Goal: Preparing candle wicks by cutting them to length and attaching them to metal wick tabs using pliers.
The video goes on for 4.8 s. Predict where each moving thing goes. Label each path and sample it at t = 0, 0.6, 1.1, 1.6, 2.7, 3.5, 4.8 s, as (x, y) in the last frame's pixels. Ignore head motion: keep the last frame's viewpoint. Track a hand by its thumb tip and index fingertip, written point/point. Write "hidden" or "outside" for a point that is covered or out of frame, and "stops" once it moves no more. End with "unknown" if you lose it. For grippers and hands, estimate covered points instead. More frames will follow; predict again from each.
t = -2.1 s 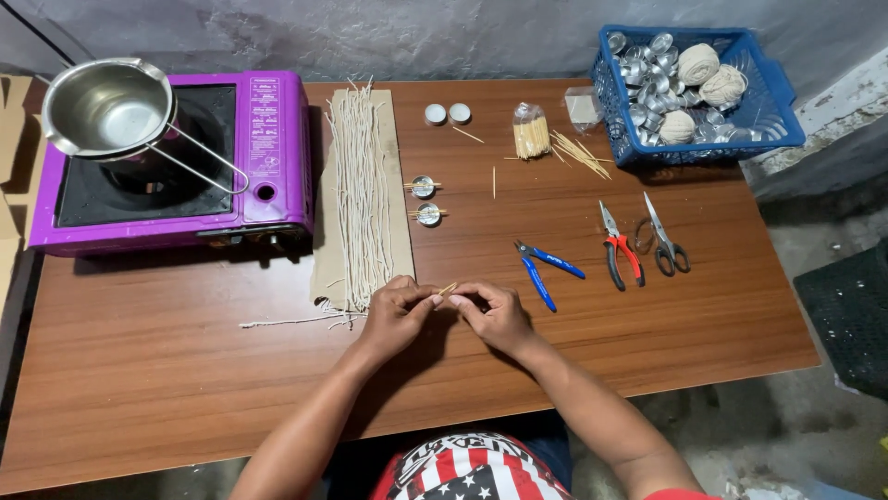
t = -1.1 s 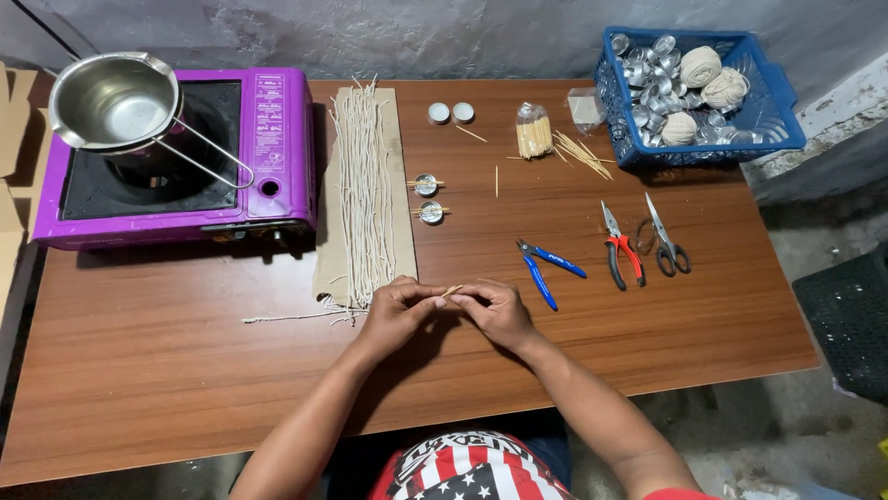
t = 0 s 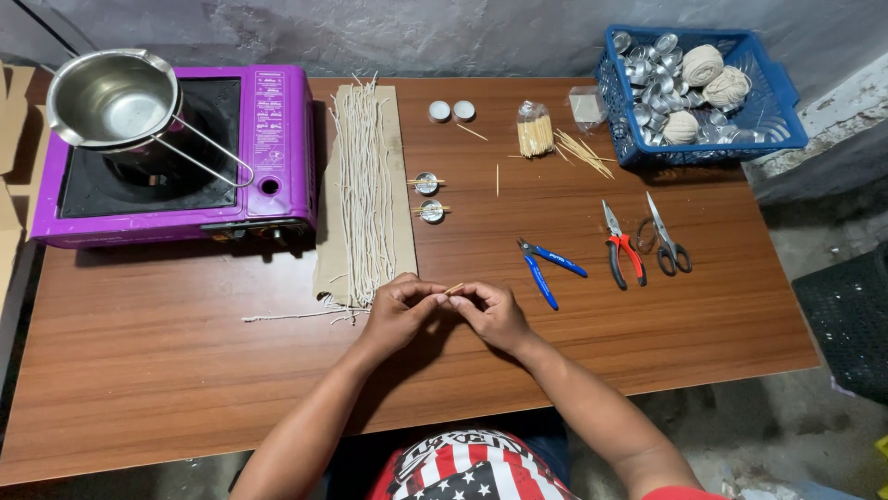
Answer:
pair of wooden toothpicks (wick holder): (450, 292) (448, 302) (454, 310) (451, 294) (456, 310) (448, 292) (447, 292)
left hand: (445, 299)/(445, 287) (440, 309)/(443, 307) (446, 316)/(446, 312) (444, 299)/(444, 294) (442, 313)/(444, 312) (440, 297)/(439, 297) (440, 297)/(440, 293)

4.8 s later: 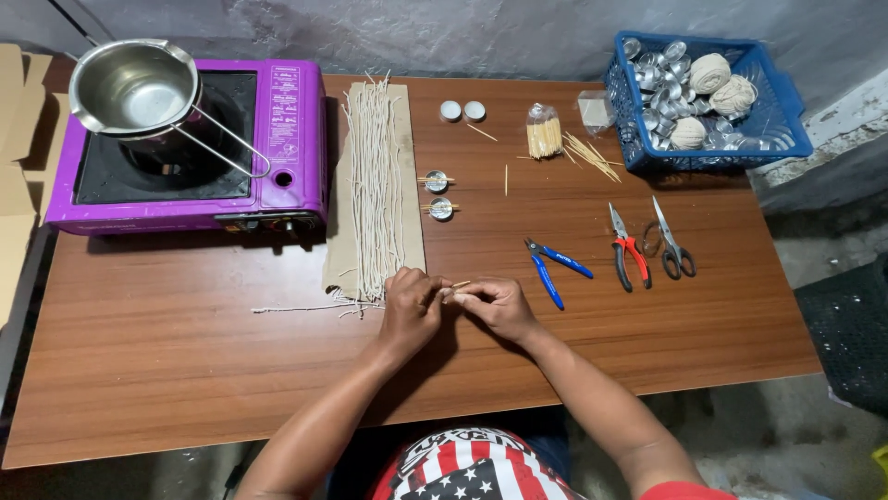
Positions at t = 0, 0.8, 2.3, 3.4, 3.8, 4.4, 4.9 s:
pair of wooden toothpicks (wick holder): (454, 286) (461, 301) (435, 266) stops
blue-handled flush cutters: (549, 264) (549, 264) (544, 267) (461, 307) (462, 306) (462, 308) (509, 284)
left hand: (446, 291)/(447, 287) (449, 305)/(451, 304) (433, 271)/(433, 265) stops
right hand: (454, 299)/(451, 295) (465, 294)/(460, 294) (541, 285)/(555, 286) (469, 295)/(478, 321) (468, 293)/(476, 318) (464, 296)/(474, 320) (507, 298)/(522, 291)

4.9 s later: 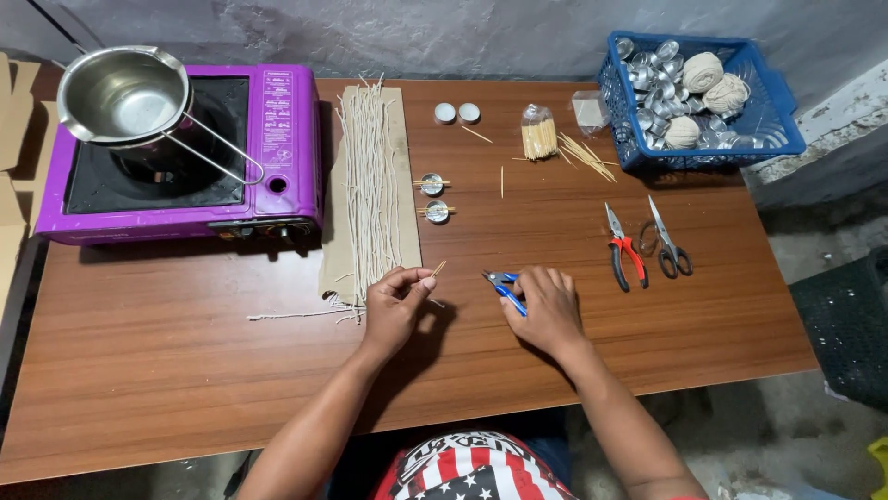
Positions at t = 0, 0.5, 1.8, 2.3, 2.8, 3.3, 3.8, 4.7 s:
pair of wooden toothpicks (wick holder): (434, 272) (456, 293) (453, 301) (454, 300) (457, 300) (453, 298) (456, 303) (455, 307)
left hand: (432, 279)/(431, 272) (451, 301)/(451, 293) (453, 310)/(451, 298) (453, 308)/(454, 301) (451, 307)/(455, 302) (446, 304)/(450, 300) (448, 304)/(452, 304) (457, 314)/(452, 308)
right hand: (506, 302)/(521, 294) (494, 299)/(495, 293) (468, 293)/(464, 295) (466, 295)/(464, 297) (466, 294)/(466, 301) (464, 292)/(461, 294) (465, 300)/(463, 299) (463, 304)/(462, 303)

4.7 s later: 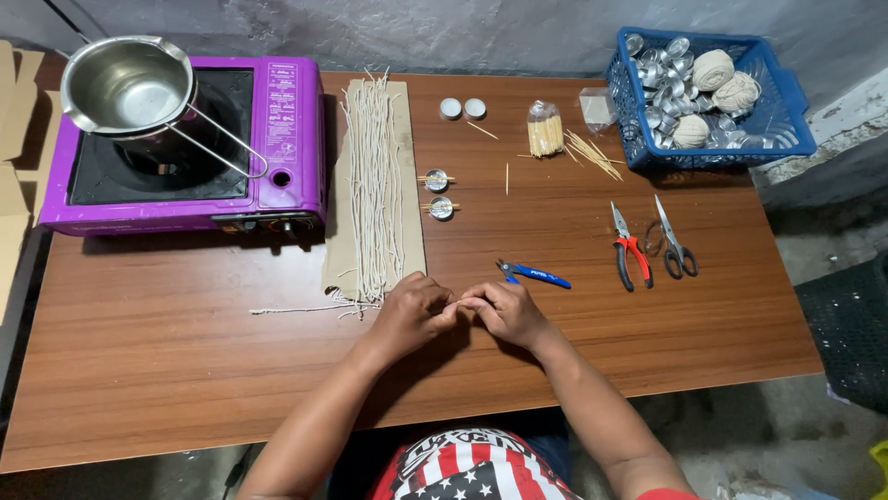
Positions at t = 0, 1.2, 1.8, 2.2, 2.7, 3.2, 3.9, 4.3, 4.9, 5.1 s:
pair of wooden toothpicks (wick holder): (457, 303) (458, 303) (449, 301) (458, 303) (460, 304) (460, 297) (456, 295) (450, 282) stops
red and black needle-nose pliers: (627, 243) (627, 243) (627, 243) (627, 243) (627, 243) (627, 243) (627, 243) (626, 240) (638, 237) (653, 229)
left hand: (459, 309)/(453, 304) (457, 309)/(452, 302) (459, 309)/(458, 299) (458, 308)/(457, 306) (458, 309)/(455, 307) (452, 302)/(454, 296) (448, 301)/(448, 295) (442, 289)/(444, 286) stops
right hand: (465, 299)/(464, 299) (467, 300)/(464, 300) (468, 302)/(465, 301) (467, 297)/(465, 299) (465, 300)/(463, 301) (469, 296)/(467, 296) (467, 295)/(465, 296) (601, 254)/(626, 255) (632, 250)/(643, 256) (655, 237)/(645, 252)

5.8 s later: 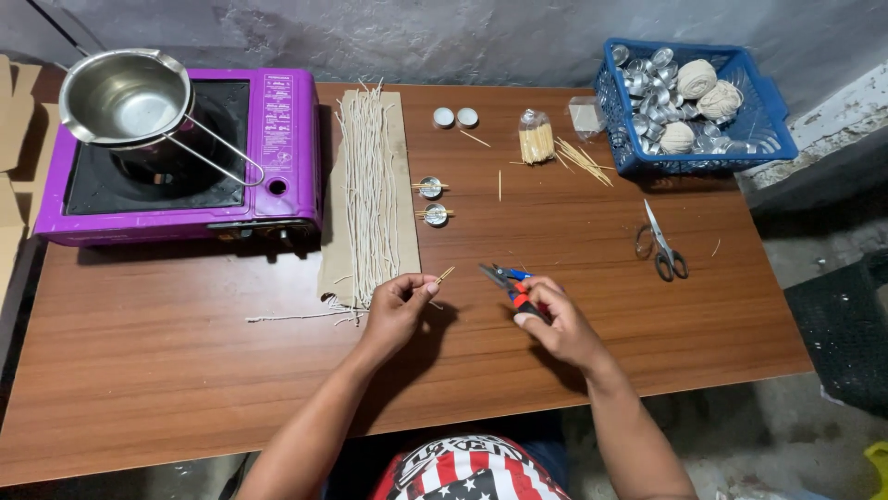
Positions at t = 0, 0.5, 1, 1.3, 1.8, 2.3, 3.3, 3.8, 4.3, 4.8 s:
pair of wooden toothpicks (wick holder): (440, 278) (439, 279) (440, 281) (439, 279) (438, 282) (439, 281) (439, 282) (443, 312) (446, 319) (445, 321)
red and black needle-nose pliers: (519, 297) (483, 306) (480, 309) (477, 308) (476, 307) (476, 310) (478, 310) (486, 322) stops
left hand: (436, 285)/(437, 281) (439, 284)/(439, 280) (438, 288)/(439, 284) (440, 287)/(440, 281) (438, 289)/(436, 284) (440, 291)/(440, 286) (441, 290)/(441, 285) (438, 317)/(439, 316) (441, 324)/(441, 322) (439, 325)/(441, 323)
right hand: (519, 319)/(535, 317) (482, 330)/(497, 324) (484, 323)/(498, 324) (478, 336)/(495, 325) (480, 331)/(498, 324) (478, 336)/(497, 327) (480, 339)/(498, 329) (490, 358)/(502, 337) (491, 356)/(507, 339) (487, 369)/(505, 343)

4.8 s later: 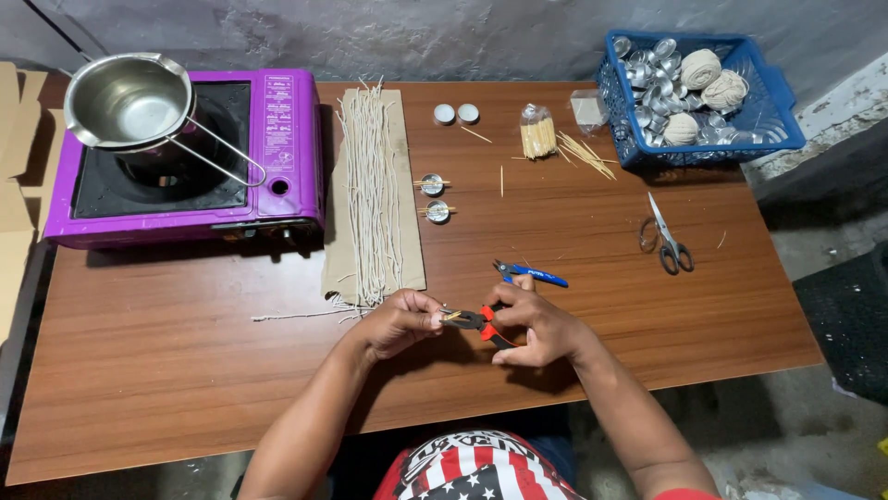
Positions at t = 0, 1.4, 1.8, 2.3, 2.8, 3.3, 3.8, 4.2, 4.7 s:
pair of wooden toothpicks (wick holder): (448, 317) (446, 322) (446, 325) (444, 322) (445, 325) (444, 325) (450, 292) (450, 287) (448, 284)
red and black needle-nose pliers: (488, 324) (484, 327) (487, 329) (484, 327) (483, 326) (481, 327) (482, 313) stops
left hand: (442, 321)/(444, 319) (440, 327)/(442, 325) (441, 330)/(443, 328) (439, 326)/(441, 324) (440, 330)/(441, 327) (437, 329)/(440, 325) (451, 302)/(450, 297) (444, 293)/(445, 287) (442, 291)/(442, 286)
right hand: (490, 364)/(508, 338) (492, 377)/(501, 343) (497, 361)/(506, 342) (491, 367)/(501, 342) (491, 360)/(503, 337) (491, 363)/(500, 340) (487, 362)/(498, 335) (490, 340)/(499, 326) (491, 331)/(497, 323)

